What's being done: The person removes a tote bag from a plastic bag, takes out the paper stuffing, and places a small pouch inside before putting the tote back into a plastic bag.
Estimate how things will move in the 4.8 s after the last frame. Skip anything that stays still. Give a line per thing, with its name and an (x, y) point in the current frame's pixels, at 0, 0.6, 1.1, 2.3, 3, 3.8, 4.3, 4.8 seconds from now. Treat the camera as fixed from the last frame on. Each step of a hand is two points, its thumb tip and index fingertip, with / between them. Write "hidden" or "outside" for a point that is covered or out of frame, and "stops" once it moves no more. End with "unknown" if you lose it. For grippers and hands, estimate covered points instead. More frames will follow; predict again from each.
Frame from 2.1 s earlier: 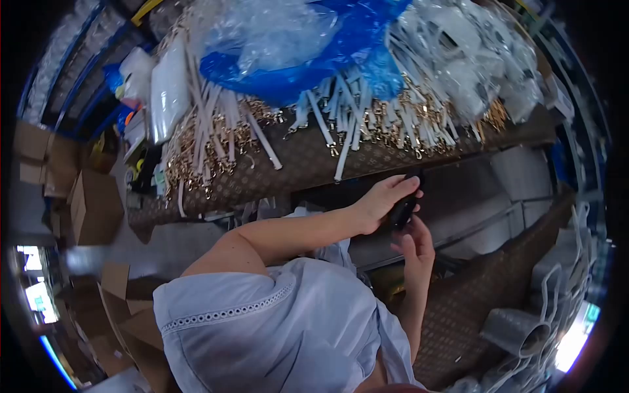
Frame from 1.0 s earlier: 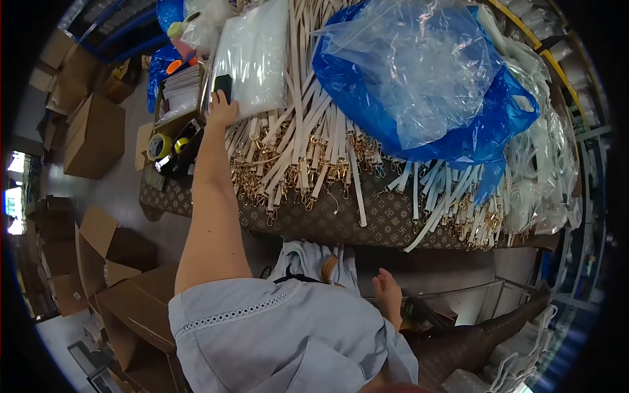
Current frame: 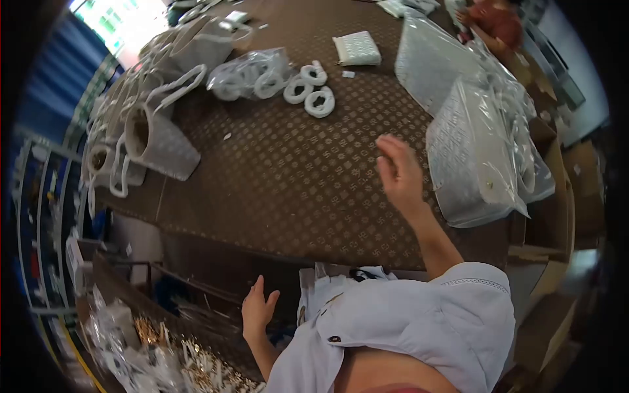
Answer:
white tote in clear plastic bag: (472, 159) (465, 150) (291, 154) (306, 130) (309, 121) (270, 128) (268, 122) (258, 124)
left hand: (276, 294)/(259, 278) (257, 220)/(253, 194) (255, 152)/(277, 148) (298, 188)/(271, 155) (287, 157)/(285, 149) (251, 148)/(254, 140) (248, 140)/(249, 130) (287, 185)/(287, 174)
right hand: (383, 159)/(381, 142) (459, 139)/(463, 138) (394, 148)/(393, 147) (343, 65)/(342, 59) (339, 190)/(343, 185) (356, 133)/(356, 133) (338, 143)/(339, 140) (321, 157)/(331, 155)

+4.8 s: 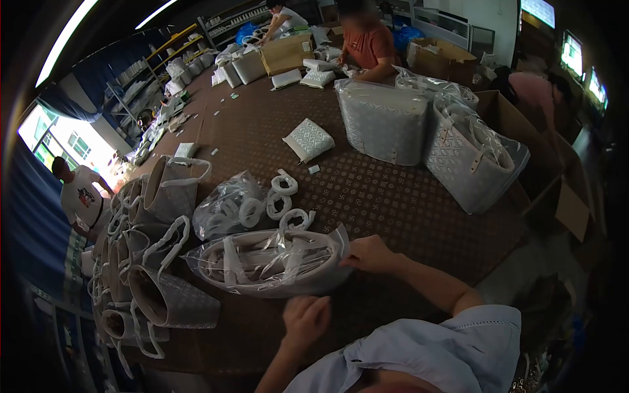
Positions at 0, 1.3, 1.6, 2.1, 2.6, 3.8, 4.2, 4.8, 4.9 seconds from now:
white tote in clear plastic bag: (270, 261) (280, 266) (286, 259) (294, 257) (297, 263) (229, 352) (227, 359) (242, 351) (233, 353)
left hand: (328, 304)/(324, 296) (342, 285)/(341, 285) (329, 308)/(322, 316) (332, 302)/(318, 314) (316, 323)/(321, 327) (156, 345)/(156, 341) (181, 376)/(189, 371) (186, 369)/(194, 366) (168, 366)/(176, 364)
right hand: (342, 265)/(348, 258) (351, 282)/(353, 279) (360, 240)/(354, 225) (367, 237)/(371, 217) (378, 231)/(379, 236) (279, 339)/(272, 328) (240, 346)/(234, 338) (283, 348)/(276, 338) (285, 352)/(277, 342)

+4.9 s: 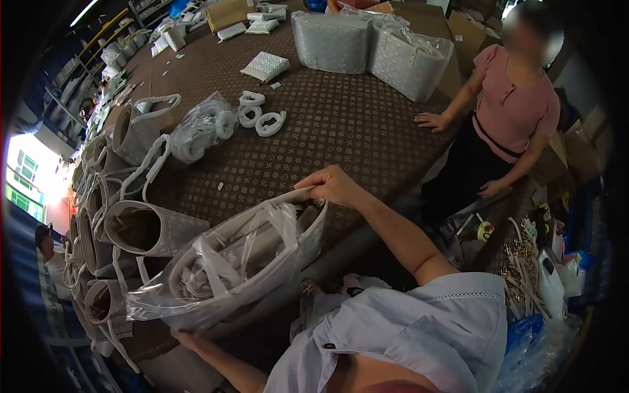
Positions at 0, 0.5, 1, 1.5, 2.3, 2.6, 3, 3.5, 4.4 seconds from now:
white tote in clear plastic bag: (241, 260) (255, 212) (237, 184) stops
white patterned tote bag: (155, 231) (155, 231) (155, 231) (138, 228) (144, 246) (138, 233) (139, 259) (132, 267) (182, 334)
white patterned tote bag: (110, 303) (110, 303) (110, 303) (110, 303) (110, 303) (110, 303) (110, 303) (98, 307) (118, 322)
left hand: (170, 327)/(178, 322) (207, 255)/(199, 241) (200, 238)/(202, 230) (106, 321)/(107, 311) (67, 270)/(68, 249) (72, 258)/(72, 233) (127, 330)/(137, 327) (72, 309)/(71, 293) (81, 299)/(88, 281)
right hand: (309, 194)/(297, 188) (321, 145)/(311, 137) (345, 130)/(338, 119) (127, 311)/(92, 291) (95, 258)/(94, 248) (101, 299)/(102, 286) (143, 297)/(129, 274) (87, 258)/(87, 249) (66, 318)/(74, 306)

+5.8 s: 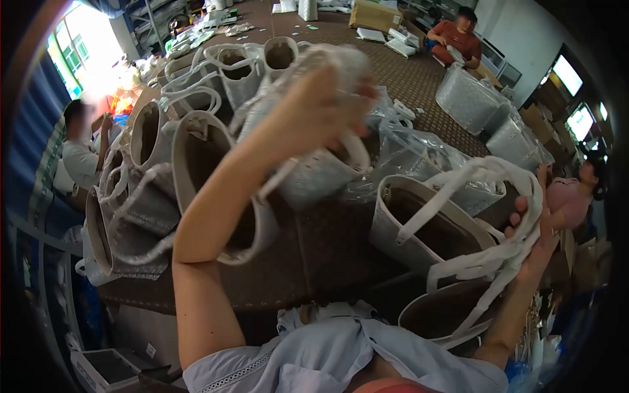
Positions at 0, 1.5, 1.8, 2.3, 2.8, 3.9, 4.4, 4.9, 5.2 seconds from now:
white patterned tote bag: (444, 314) hidden hidden hidden (549, 272) (526, 218) (488, 208) (492, 189) (488, 193)
white patterned tote bag: (428, 226) hidden hidden hidden (551, 233) (537, 176) (521, 169) (508, 164) (501, 161)
white patterned tote bag: (218, 187) (334, 243) (408, 232) (518, 227) (557, 200) (552, 150) (489, 132) (486, 114) (478, 117)
white patterned tote bag: (314, 169) (414, 132) (476, 140) hidden hidden hidden hidden hidden hidden
white patterned tote bag: (147, 201) (147, 201) (146, 195) (229, 208) (397, 203) (403, 221) (420, 204) (361, 249) (373, 249)
white patterned tote bag: (149, 138) (149, 138) (149, 138) (232, 148) (369, 137) (362, 138) (369, 136) (330, 142) (329, 144)
left hand: (379, 98)/(370, 90) (112, 186)/(96, 182) (103, 158)/(107, 156) (91, 74)/(96, 62) (306, 24)/(298, 23) (337, 78)/(335, 90) (386, 80)/(380, 90) (361, 163)/(356, 170) (353, 165)/(340, 159)
right hand: (548, 214)/(528, 185) (596, 203)/(592, 183) (594, 207)/(588, 197) unknown

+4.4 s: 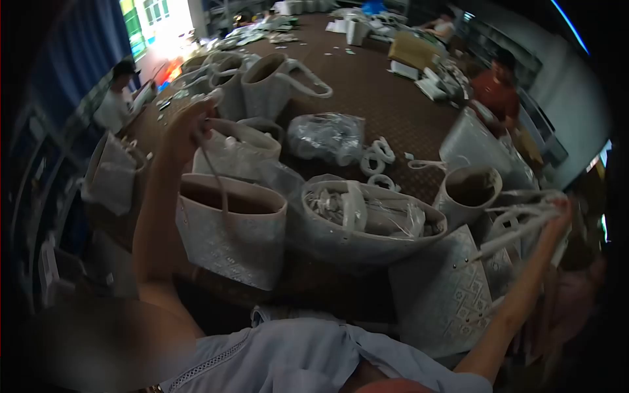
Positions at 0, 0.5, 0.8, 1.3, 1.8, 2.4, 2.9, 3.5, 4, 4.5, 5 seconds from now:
white patterned tote bag: (442, 293) (448, 272) (444, 274) (445, 275) (443, 275) (445, 276) (448, 277) (460, 296) (451, 320) stops
white patterned tote bag: (506, 261) (494, 247) (489, 240) (493, 237) (494, 233) (496, 235) (492, 233) hidden hidden hidden hidden
white patterned tote bag: (467, 196) (455, 169) (445, 172) (451, 175) (452, 175) (454, 177) (455, 178) hidden hidden hidden hidden
white patterned tote bag: (234, 228) (219, 254) (235, 262) (235, 262) (235, 262) (235, 262) (236, 239) (357, 255) (389, 232) (403, 243) (396, 245)
white patterned tote bag: (238, 152) (242, 156) (237, 158) (236, 155) (234, 153) (230, 152) (221, 153) (318, 115) (467, 131) (461, 150) (450, 152)
left hand: (208, 100)/(207, 109) (234, 177)/(227, 182) (231, 177)/(230, 170) (227, 177)/(229, 171) (222, 180)/(222, 176) (218, 181)/(218, 174) (139, 121)/(146, 112) (576, 217)/(545, 191) (454, 155)/(434, 136) (323, 218)/(324, 200) (315, 211)/(312, 197)
right hand: (565, 197)/(563, 201) (566, 180)/(562, 184) (539, 198)/(538, 199) (541, 203)/(538, 206) (534, 206)/(532, 209) (531, 218)/(531, 220) (537, 208)/(534, 213) (545, 211)/(536, 198) (560, 246)/(557, 240) (560, 242)/(557, 246) (554, 250)/(548, 252)

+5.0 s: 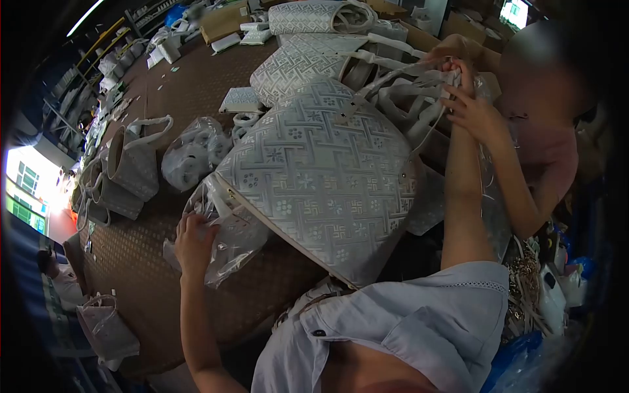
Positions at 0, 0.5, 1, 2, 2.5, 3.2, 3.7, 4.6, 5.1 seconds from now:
white patterned tote bag: (319, 182) (379, 168) (340, 214) hidden hidden hidden hidden hidden hidden
white patterned tote bag: (300, 71) (324, 61) hidden hidden hidden hidden hidden hidden hidden
white tote with plastic-wrapped handles: (108, 332) (108, 332) (108, 332) (103, 292) (81, 293) (81, 302) (82, 332) (90, 343) (97, 349)
white patterned tote bag: (113, 195) (113, 195) (113, 195) (113, 195) (113, 195) (96, 243) (77, 309) (74, 303) (93, 324)
white patterned tote bag: (135, 164) (135, 164) (135, 164) (135, 164) (135, 164) (121, 208) (88, 291) (90, 292) (99, 295)
white patterned tote bag: hidden (90, 201) (90, 201) (90, 201) (90, 201) (90, 201) (90, 201) (116, 202) (105, 250)
left hand: (214, 229)/(202, 222) (191, 249)/(176, 238) (115, 346)/(114, 353) (101, 313)/(102, 316) (55, 311)/(53, 301) (56, 273)/(63, 262) (51, 334)/(49, 322) unknown
right hand: (462, 62)/(458, 68) (463, 66)/(457, 70) (338, 176)/(367, 148) (77, 282)/(73, 275) (75, 266)/(65, 250) (71, 279)/(71, 276) (80, 207)/(86, 200) (126, 227)/(123, 220) (98, 241)/(102, 258)

